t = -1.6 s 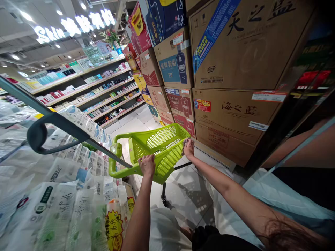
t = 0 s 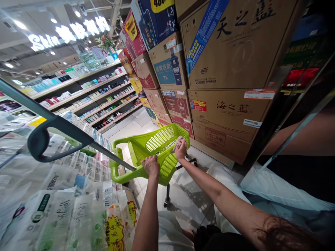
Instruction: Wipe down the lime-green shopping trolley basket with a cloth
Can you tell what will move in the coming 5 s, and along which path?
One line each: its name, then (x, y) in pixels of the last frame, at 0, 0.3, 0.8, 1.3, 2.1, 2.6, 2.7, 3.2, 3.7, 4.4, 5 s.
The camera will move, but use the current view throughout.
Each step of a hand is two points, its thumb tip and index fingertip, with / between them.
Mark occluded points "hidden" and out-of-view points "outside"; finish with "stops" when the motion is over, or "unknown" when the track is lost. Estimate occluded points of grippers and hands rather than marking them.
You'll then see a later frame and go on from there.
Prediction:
pale lilac cloth: (178, 144) (180, 146) (177, 152) (177, 156) (172, 154) (169, 158) (170, 159) (166, 161) (162, 165) (156, 163) (171, 170)
left hand: (156, 157)/(158, 158) (157, 159)/(160, 158) (157, 165)/(159, 155) (156, 166)/(159, 158) (146, 166)/(139, 162) (151, 166)/(142, 161) (151, 166)/(142, 161) (151, 166)/(141, 162) (149, 168)/(142, 163) (141, 172)/(143, 164) (144, 175)/(146, 164)
right hand: (179, 148)/(180, 143) (179, 151)/(180, 147) (178, 153)/(178, 149) (176, 158)/(176, 154) (172, 158)/(173, 155) (169, 160)/(170, 152) (170, 160)/(170, 153) unknown

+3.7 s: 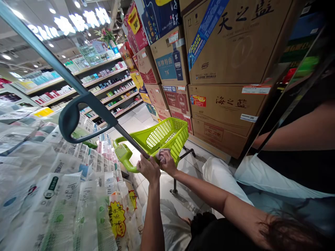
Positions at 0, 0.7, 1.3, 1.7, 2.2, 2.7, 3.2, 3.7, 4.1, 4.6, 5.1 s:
lime-green shopping trolley: (157, 143) (157, 144) (157, 143) (159, 144) (164, 153) (167, 165) (168, 164) (169, 164) (170, 163) (166, 163) (165, 165)
pale lilac cloth: (162, 156) (156, 155) (170, 162) (175, 152) (181, 163) (190, 162) (186, 170) (188, 159) (192, 148) (190, 150) (188, 152)
left hand: (150, 158)/(143, 153) (142, 161)/(144, 154) (145, 163)/(147, 155) (156, 162)/(153, 155) (164, 168)/(159, 159) (158, 178)/(156, 172) (159, 180)/(157, 174) (161, 182)/(159, 176) (163, 182)/(159, 178) (161, 186)/(158, 181) (160, 186)/(157, 182)
right hand: (164, 159)/(161, 154) (159, 163)/(153, 156) (170, 165)/(168, 158) (169, 158)/(171, 149) (180, 159)/(181, 158) (190, 156)/(191, 157) (185, 161)/(185, 158) (188, 151)/(189, 147) (190, 148)/(191, 142) unknown

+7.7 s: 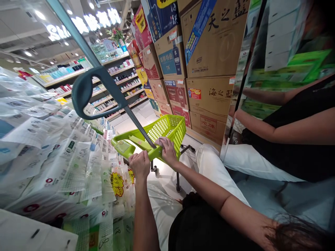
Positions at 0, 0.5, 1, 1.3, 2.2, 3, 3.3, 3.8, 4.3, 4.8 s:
pale lilac cloth: (160, 143) (167, 136) (164, 142) (160, 147) (139, 131) (149, 127) (154, 135) (156, 136) (157, 146) (160, 148)
left hand: (145, 151)/(148, 157) (148, 151)/(151, 156) (151, 148)/(154, 153) (155, 150)/(157, 149) (126, 125)/(132, 125) (147, 118)/(148, 118) (153, 125)/(155, 126) (159, 131)/(159, 132) (156, 148)/(155, 152) (159, 150)/(161, 146)

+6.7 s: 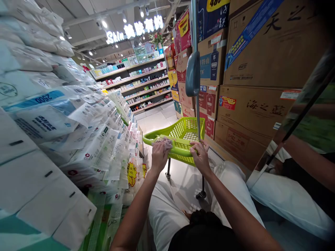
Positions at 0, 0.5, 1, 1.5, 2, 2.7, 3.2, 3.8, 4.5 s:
lime-green shopping trolley: (179, 139) (180, 139) (178, 138) (182, 140) (183, 140) (186, 139) (184, 139) (179, 138) (182, 140)
pale lilac cloth: (164, 144) (165, 139) (161, 132) (154, 139) (150, 141) (159, 138) (164, 138) (167, 147) (154, 145)
left hand: (165, 145)/(166, 143) (168, 140)/(169, 141) (166, 134)/(166, 136) (160, 141)/(162, 140) (155, 141)/(157, 139) (160, 138)/(160, 139) (167, 140)/(167, 140) (175, 148)/(172, 143) (156, 141)/(156, 140)
right hand: (191, 148)/(190, 153) (195, 147)/(195, 153) (194, 147)/(194, 152) (204, 147)/(204, 152) (201, 145)/(201, 150) (194, 147)/(192, 148) (197, 141)/(195, 143) (194, 145)/(189, 143) (199, 140)/(196, 140)

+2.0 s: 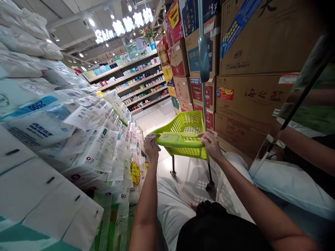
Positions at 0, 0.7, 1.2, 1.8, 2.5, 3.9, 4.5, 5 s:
pale lilac cloth: (150, 139) (159, 135) (164, 135) (168, 143) (155, 142) (159, 152) (169, 160) (170, 163)
left hand: (155, 139)/(157, 137) (161, 135)/(161, 136) (167, 136)/(168, 136) (176, 144)/(172, 138) (156, 139)/(156, 138) (163, 154)/(163, 148) (162, 155)/(162, 150) (168, 162)/(163, 155)
right hand: (202, 138)/(202, 143) (195, 141)/(193, 142) (197, 134)/(196, 137) (195, 139)/(190, 137) (200, 133)/(197, 133) (207, 130)/(201, 128) stops

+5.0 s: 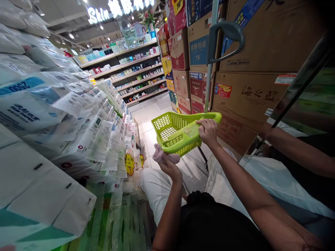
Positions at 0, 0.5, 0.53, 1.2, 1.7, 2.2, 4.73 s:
pale lilac cloth: (164, 155) (158, 145) (159, 146) (179, 148) (169, 145) (156, 141) (167, 148)
left hand: (163, 154)/(158, 148) (159, 143)/(161, 140) (160, 144)/(162, 141) (188, 153)/(190, 146) (173, 149)/(175, 148) (157, 138)/(160, 138) (171, 153)/(170, 145)
right hand: (201, 127)/(195, 124) (201, 126)/(195, 122) (201, 126)/(195, 122) (206, 125)/(199, 123) (203, 125)/(197, 123) (201, 125)/(195, 123) (188, 140)/(187, 144)

